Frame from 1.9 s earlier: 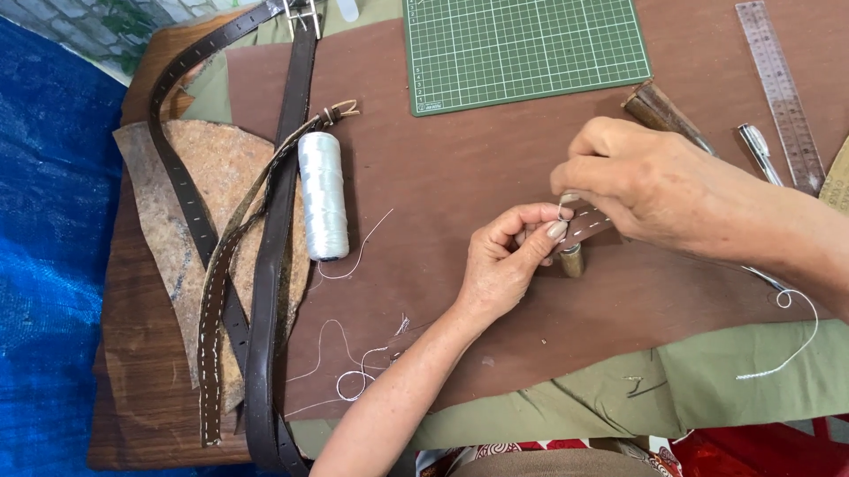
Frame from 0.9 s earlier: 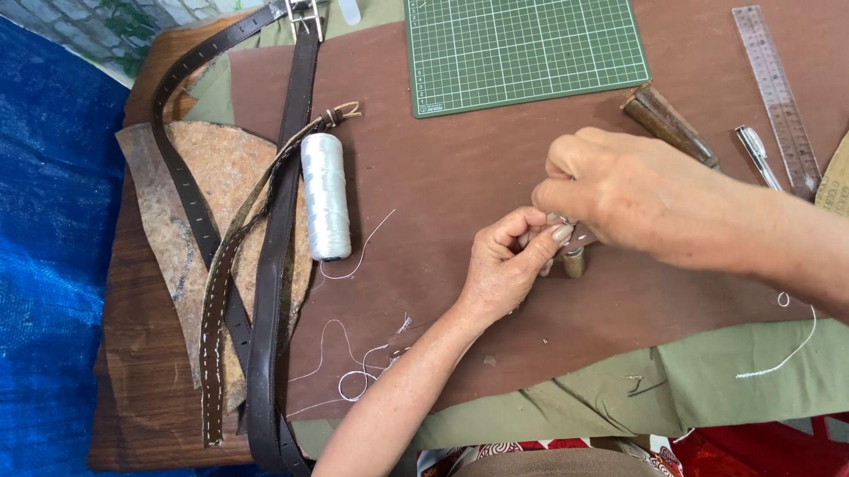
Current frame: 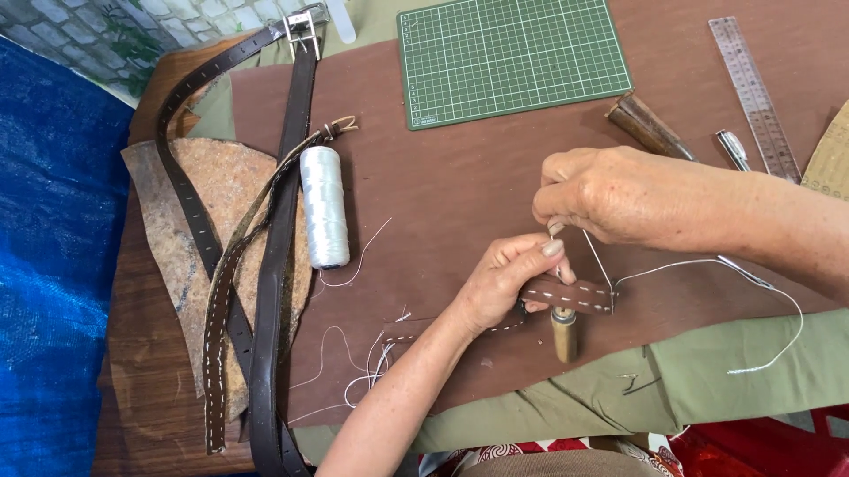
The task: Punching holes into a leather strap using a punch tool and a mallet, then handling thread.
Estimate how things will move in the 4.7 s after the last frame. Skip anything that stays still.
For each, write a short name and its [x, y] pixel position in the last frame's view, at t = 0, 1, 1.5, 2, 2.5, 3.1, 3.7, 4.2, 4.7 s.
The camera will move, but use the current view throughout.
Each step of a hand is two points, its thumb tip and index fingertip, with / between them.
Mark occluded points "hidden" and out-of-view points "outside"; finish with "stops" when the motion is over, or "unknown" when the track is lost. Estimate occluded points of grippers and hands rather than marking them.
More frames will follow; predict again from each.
brown leather strap with white stitching: [550, 293] [522, 225] [511, 221] [518, 245] [529, 236] [542, 237] [544, 240] stops
awl with light wooden handle: [565, 329] [551, 273] [529, 256] [548, 283] [561, 278] [563, 280] stops
long white stitching thread: [703, 261] [574, 115] [557, 99] [549, 94] [554, 86] [553, 90] stops
left hand: [560, 247]/[567, 281] [501, 199]/[519, 210] [483, 190]/[501, 200] [501, 195]/[511, 207] [546, 267]/[509, 223] [522, 226]/[528, 227] [523, 227]/[524, 231] [525, 227]/[533, 220] [530, 236]/[537, 228]
right hand: [598, 209]/[585, 234] [579, 262]/[584, 235] [526, 262]/[514, 260] [546, 285]/[527, 285] [553, 277]/[535, 283] [561, 282]/[541, 282] stops

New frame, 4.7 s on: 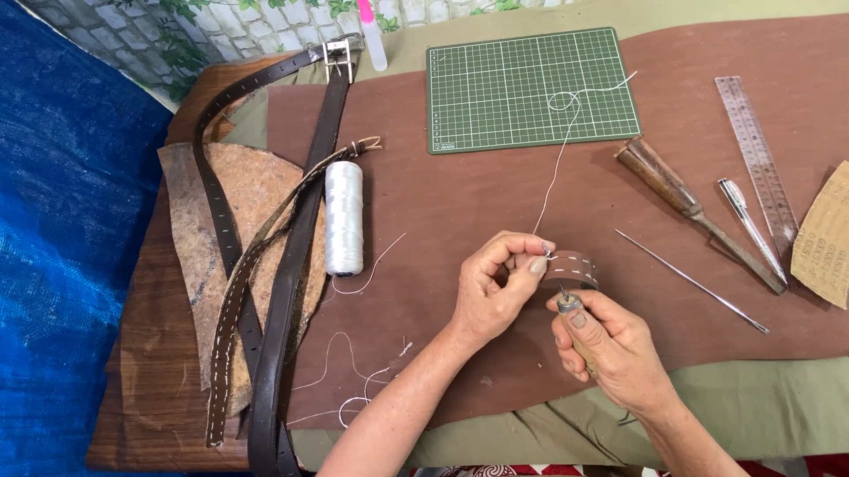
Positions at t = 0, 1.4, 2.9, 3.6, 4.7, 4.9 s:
brown leather strap with white stitching: [557, 266] [535, 291] [543, 271] [551, 253] [550, 240] [545, 238]
left hand: [539, 259]/[546, 252] [526, 253]/[535, 259] [526, 247]/[531, 247] [534, 265]/[535, 236] [521, 245]/[535, 226] [521, 240]/[530, 228]
right hand: [569, 311]/[549, 309] [573, 331]/[554, 325] [574, 310]/[556, 313] [569, 301]/[550, 306] [564, 299]/[542, 308] [555, 302]/[539, 307]

